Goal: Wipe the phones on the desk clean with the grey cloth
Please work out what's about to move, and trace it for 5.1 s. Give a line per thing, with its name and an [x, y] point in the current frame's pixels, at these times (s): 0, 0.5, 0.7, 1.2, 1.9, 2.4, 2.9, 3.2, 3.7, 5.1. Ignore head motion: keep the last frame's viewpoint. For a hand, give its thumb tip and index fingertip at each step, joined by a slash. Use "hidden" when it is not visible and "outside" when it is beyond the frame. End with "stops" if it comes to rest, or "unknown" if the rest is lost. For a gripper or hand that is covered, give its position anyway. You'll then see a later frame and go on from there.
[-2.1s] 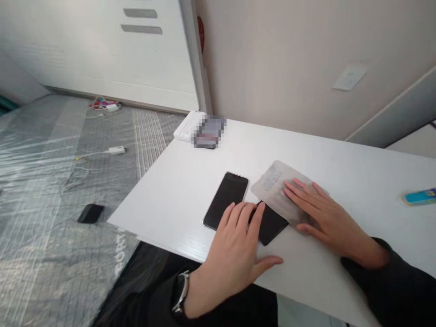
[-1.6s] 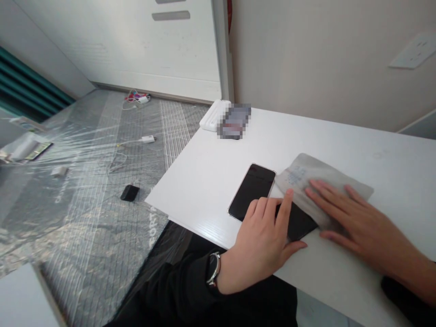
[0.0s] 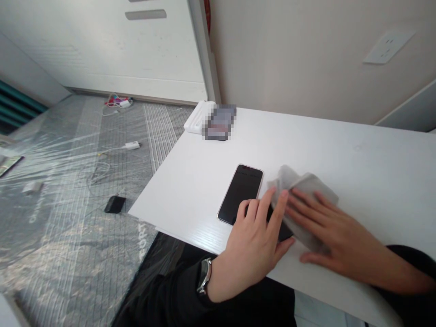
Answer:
grey cleaning cloth: [303, 204] [291, 205] [308, 193] [290, 208] [289, 207] [319, 181] [294, 205] [311, 195] [288, 207] [313, 184]
white-backed smartphone: [287, 223] [303, 207] [291, 209] [299, 203] [298, 202] [297, 204] [300, 204] [295, 207] stops
left hand: [293, 240]/[285, 193] [287, 236]/[280, 191] [285, 235]/[278, 191] [288, 232]/[278, 189] stops
right hand: [299, 249]/[289, 203] [297, 245]/[283, 205] [299, 239]/[292, 192] [301, 260]/[280, 208] [296, 257]/[277, 208] [297, 232]/[298, 183] [301, 267]/[283, 204] [297, 250]/[289, 194] [297, 264]/[278, 210] [306, 233]/[296, 189]

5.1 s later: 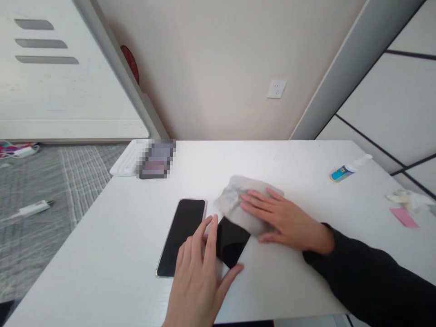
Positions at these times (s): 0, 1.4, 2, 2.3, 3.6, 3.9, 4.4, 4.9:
grey cleaning cloth: [248, 203] [238, 219] [253, 196] [246, 196] [232, 227] [244, 210] [238, 233] [241, 218]
left hand: [237, 259]/[216, 220] [236, 260]/[215, 221] [234, 259]/[215, 222] [228, 265]/[222, 244] [223, 260]/[220, 243] [228, 251]/[220, 223] [242, 263]/[221, 230] [239, 258]/[216, 221]
right hand: [252, 255]/[236, 212] [246, 268]/[228, 222] [257, 218]/[244, 196] [257, 218]/[243, 206] [244, 305]/[217, 253] [248, 269]/[232, 228] [245, 275]/[227, 229] [248, 264]/[233, 212]

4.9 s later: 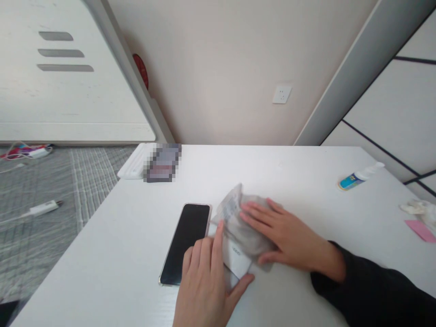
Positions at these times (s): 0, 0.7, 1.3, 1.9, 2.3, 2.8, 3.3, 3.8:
grey cleaning cloth: [247, 224] [246, 226] [247, 251] [254, 209] [256, 222] [244, 253] [258, 207] [246, 258]
right hand: [254, 274]/[239, 219] [256, 278]/[237, 223] [260, 298]/[232, 246] [256, 266]/[242, 212] [259, 274]/[240, 219] [263, 294]/[235, 242] [259, 250]/[247, 207] [267, 300]/[237, 248]

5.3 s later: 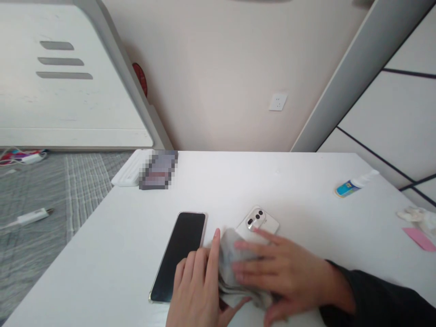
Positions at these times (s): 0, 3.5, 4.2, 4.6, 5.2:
grey cleaning cloth: [243, 268] [231, 249] [235, 257] [247, 256] [263, 254]
white-backed smartphone: [247, 247] [241, 255] [242, 253] [246, 248] [256, 255]
left hand: [245, 285]/[217, 235] [234, 320]/[243, 293] [230, 321]/[240, 300] unknown
right hand: [273, 308]/[245, 265] [234, 260]/[219, 228] [242, 269]/[223, 227] [267, 242]/[245, 201] [275, 237]/[251, 210]

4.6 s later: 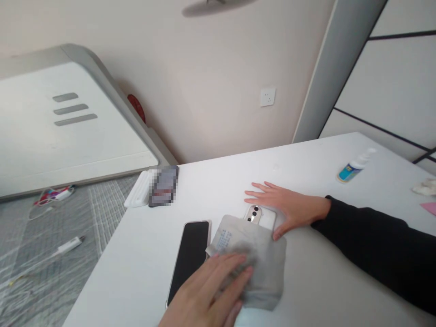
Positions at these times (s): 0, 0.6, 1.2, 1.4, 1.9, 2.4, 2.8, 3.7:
grey cleaning cloth: [252, 257] [268, 254] [259, 275] [269, 252] [258, 285] [255, 283] [254, 268] [247, 264]
white-backed smartphone: [252, 250] [264, 255] [259, 267] [259, 263] [258, 271] [258, 269] [257, 267] [255, 260]
right hand: [273, 241]/[246, 203] [282, 234]/[253, 211] [284, 244]/[256, 220] [280, 232]/[254, 216] [285, 246]/[256, 219] [285, 247]/[257, 218] [287, 249]/[256, 218] [275, 245]/[261, 233]

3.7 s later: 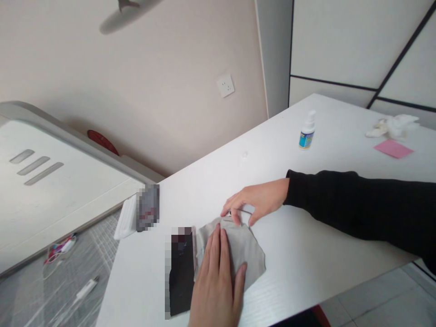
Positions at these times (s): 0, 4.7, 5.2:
white-backed smartphone: [235, 251] [245, 258] [222, 266]
right hand: [252, 231]/[238, 224] [230, 234]/[210, 218] [215, 213]/[221, 209]

